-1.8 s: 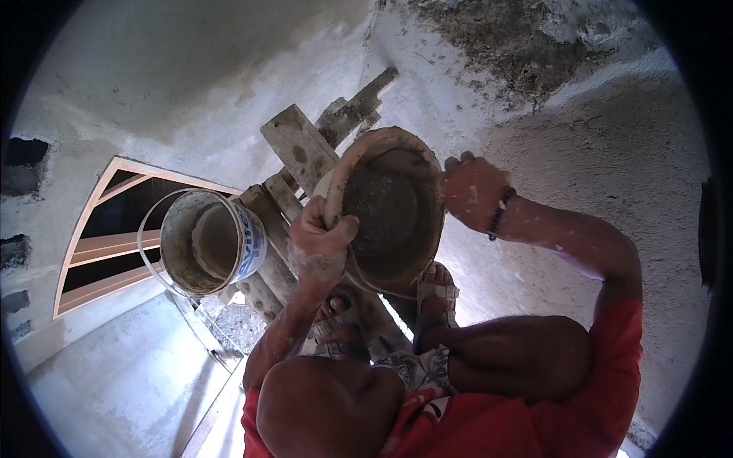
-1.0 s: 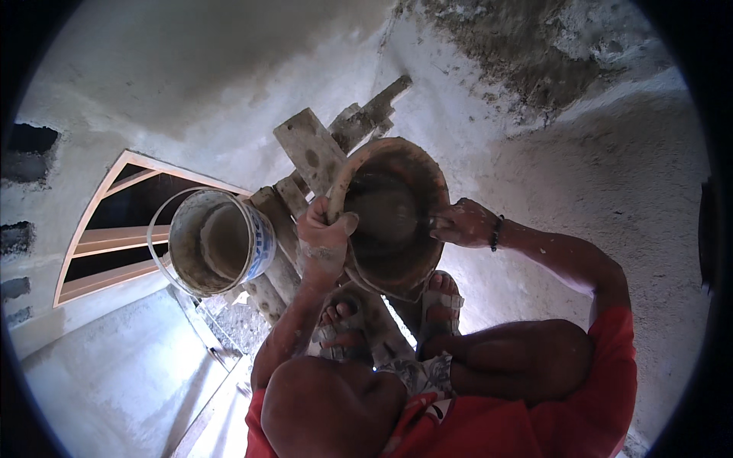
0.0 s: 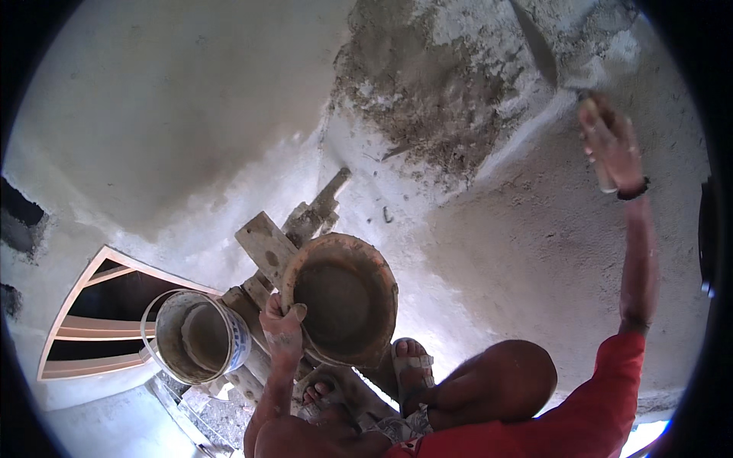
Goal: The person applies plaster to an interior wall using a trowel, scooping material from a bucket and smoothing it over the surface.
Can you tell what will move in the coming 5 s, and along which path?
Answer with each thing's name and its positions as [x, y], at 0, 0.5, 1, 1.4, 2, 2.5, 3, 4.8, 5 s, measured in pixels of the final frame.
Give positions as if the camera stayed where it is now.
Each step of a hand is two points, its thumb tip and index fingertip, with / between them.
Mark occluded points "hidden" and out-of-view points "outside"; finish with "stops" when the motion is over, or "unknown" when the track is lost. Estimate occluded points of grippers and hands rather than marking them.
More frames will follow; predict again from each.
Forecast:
wooden-handled trowel: [555, 76] [382, 263] [372, 314] [351, 295] [452, 110] [392, 224] [384, 302] [378, 237] [364, 247]
left hand: [300, 308]/[295, 308] [317, 310]/[309, 312] [335, 311]/[321, 318] [298, 306]/[294, 300] [292, 307]/[289, 303] [303, 303]/[299, 294] [337, 307]/[326, 310] [303, 301]/[300, 295] [302, 299]/[297, 296]
right hand: [586, 119]/[572, 102] [420, 274]/[410, 261] [398, 321]/[389, 314] [406, 303]/[388, 289] [505, 111]/[486, 100] [455, 240]/[440, 219] [405, 306]/[395, 300] [433, 240]/[415, 221] [413, 251]/[394, 241]

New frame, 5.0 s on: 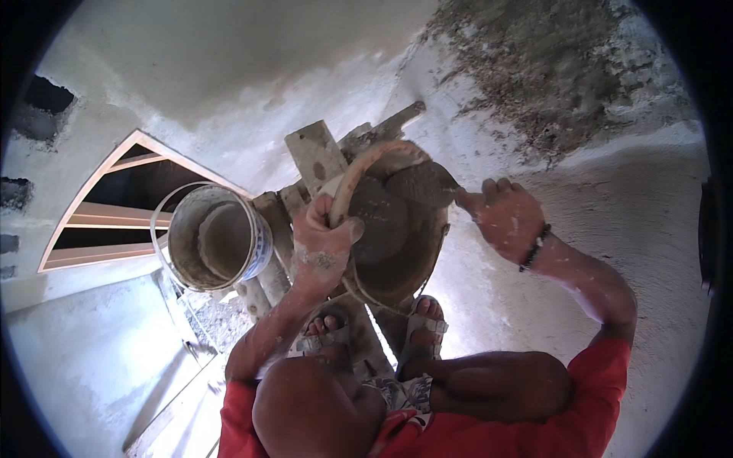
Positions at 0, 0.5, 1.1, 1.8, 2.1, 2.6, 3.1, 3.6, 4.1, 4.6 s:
mortar-caked bucket with orange rim: [392, 224] [389, 191] [344, 177] [375, 201] [425, 185] [536, 155] [511, 103] [445, 119] [487, 158] [496, 111]
wooden-handled trowel: [433, 187] [396, 222] [422, 106] [535, 54] [474, 150] [464, 187] [652, 86] hidden [490, 158] [469, 157]
left hand: [353, 223]/[348, 218] [352, 196]/[339, 199] [297, 186]/[284, 190] [336, 205]/[325, 202] [375, 162]/[364, 156] [489, 72]/[466, 57] [389, 36]/[345, 32] [381, 84]/[355, 89] [442, 113]/[406, 120] [418, 71]/[399, 65]
right hand: [483, 210]/[466, 192] [425, 237]/[412, 219] [512, 143]/[499, 106] [593, 103]/[579, 76] [517, 177]/[511, 159] [511, 215]/[501, 179] unknown

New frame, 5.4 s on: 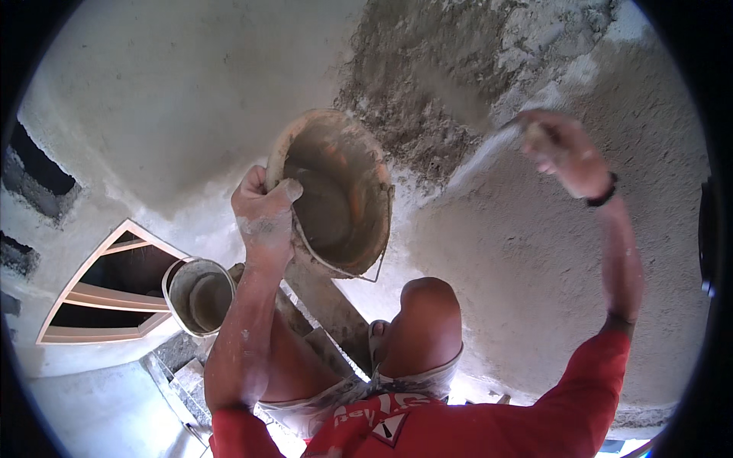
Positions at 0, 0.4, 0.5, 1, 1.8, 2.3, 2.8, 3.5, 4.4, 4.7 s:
mortar-caked bucket with orange rim: [330, 192] [346, 204] [345, 206] [333, 184] [300, 180] [320, 186] [302, 167] [275, 169] [297, 177] [289, 158]
wooden-handled trowel: [493, 114] [378, 193] [380, 209] [342, 204] [514, 1] [356, 169] [319, 194] outside [340, 193] [306, 187]
left hand: [293, 182]/[282, 185] [315, 192]/[301, 197] [319, 196]/[304, 203] [286, 179]/[281, 172] [262, 178]/[254, 180] [289, 181]/[276, 189] [263, 171]/[254, 172] [238, 175]/[231, 177] [278, 184]/[258, 196] [248, 171]/[236, 181]
right hand: [525, 141]/[517, 125] [410, 204]/[400, 191] [404, 219]/[393, 205] [389, 216]/[376, 187] [530, 8]/[536, 1] [393, 179]/[387, 170] [360, 202]/[350, 179] outside [355, 196]/[353, 187] [341, 196]/[331, 174]

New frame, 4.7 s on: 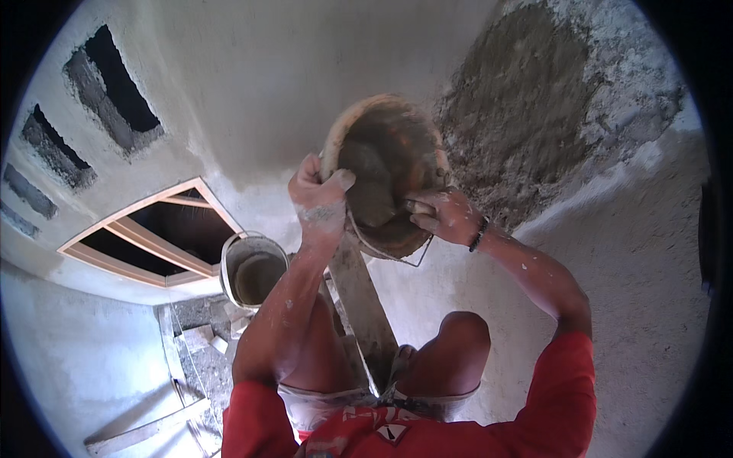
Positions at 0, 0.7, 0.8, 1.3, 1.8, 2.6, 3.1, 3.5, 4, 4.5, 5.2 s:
mortar-caked bucket with orange rim: [386, 174] [366, 173] [362, 175] [380, 187] [385, 188] [408, 186] [429, 200] [432, 209] [428, 186] [425, 189] [421, 185]
wooden-handled trowel: [387, 203] [567, 7] outside [411, 177] [398, 222] [624, 122] [471, 209] [453, 216] [427, 211] [620, 174] [446, 214]
left hand: [346, 174]/[333, 179] [328, 173]/[318, 177] [331, 172]/[319, 176] [350, 184]/[341, 186] [363, 190]/[345, 196] [365, 178]/[353, 183] [400, 194]/[391, 192] [407, 209]/[384, 212] [388, 184]/[379, 181] [386, 181]/[375, 184] [375, 180]/[358, 186]
right hand: [417, 220]/[411, 198] [569, 10]/[575, 11] [574, 9]/[579, 9] [449, 188]/[446, 176] [410, 230]/[408, 212] [638, 135]/[639, 135] [514, 221]/[507, 204] [463, 229]/[462, 219] [460, 233]/[461, 210] [636, 182]/[637, 176] [464, 232]/[458, 227]

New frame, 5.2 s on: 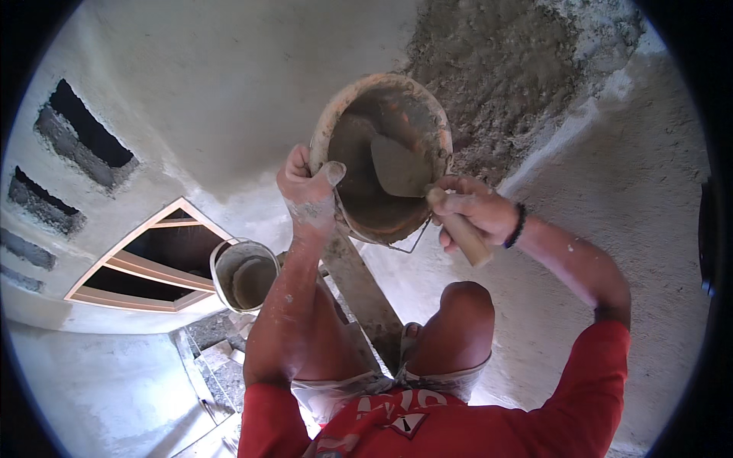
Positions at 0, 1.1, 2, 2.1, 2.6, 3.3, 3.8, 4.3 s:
mortar-caked bucket with orange rim: [381, 158] [360, 153] [361, 163] [367, 165] [350, 143] [343, 148] [351, 151] [350, 140]
wooden-handled trowel: [417, 183] [386, 173] [396, 176] [399, 192] [368, 169] outside [480, 88] [382, 173]
left hand: [335, 163]/[319, 171] [315, 165]/[298, 168] [338, 177]/[315, 185] [342, 177]/[319, 184] [307, 159]/[297, 148] [301, 157]/[289, 165] [310, 157]/[297, 165] [310, 159]/[297, 167]
right hand: [437, 198]/[432, 194] [417, 193]/[393, 174] [412, 183]/[410, 178] [405, 196]/[401, 187] [405, 185]/[400, 169] [554, 3]/outside [502, 103]/[497, 85] [391, 178]/[386, 183]

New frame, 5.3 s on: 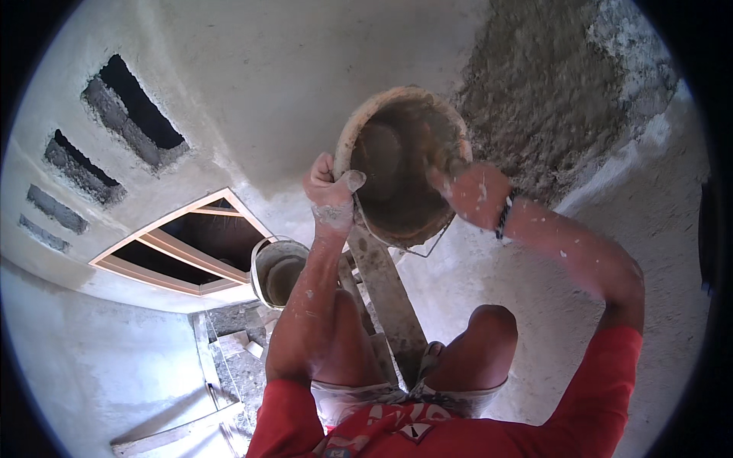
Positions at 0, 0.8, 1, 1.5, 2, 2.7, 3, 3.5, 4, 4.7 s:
mortar-caked bucket with orange rim: [402, 166] [403, 172] [398, 167] [396, 172] [379, 156] [380, 167] [382, 167] [379, 160] [379, 163] [387, 165]
wooden-handled trowel: [428, 166] [435, 169] [423, 154] [432, 198] [392, 190] outside outside [411, 200] [376, 188] [420, 150]
left hand: [359, 173]/[340, 178] [370, 177]/[351, 183] [371, 180]/[352, 186] [376, 190]/[353, 194] [338, 170]/[329, 167] [342, 170]/[331, 177] [341, 171]/[335, 169] [340, 170]/[327, 176] [343, 171]/[329, 177] [366, 179]/[344, 186]
right hand: [453, 191]/[435, 171] [455, 184]/[444, 161] [439, 169]/[432, 157] [432, 199]/[430, 195] [434, 203]/[424, 195] [583, 22]/[572, 15] [613, 22]/[612, 11] [431, 209]/[427, 208] [408, 203]/[392, 187] [434, 167]/[437, 163]

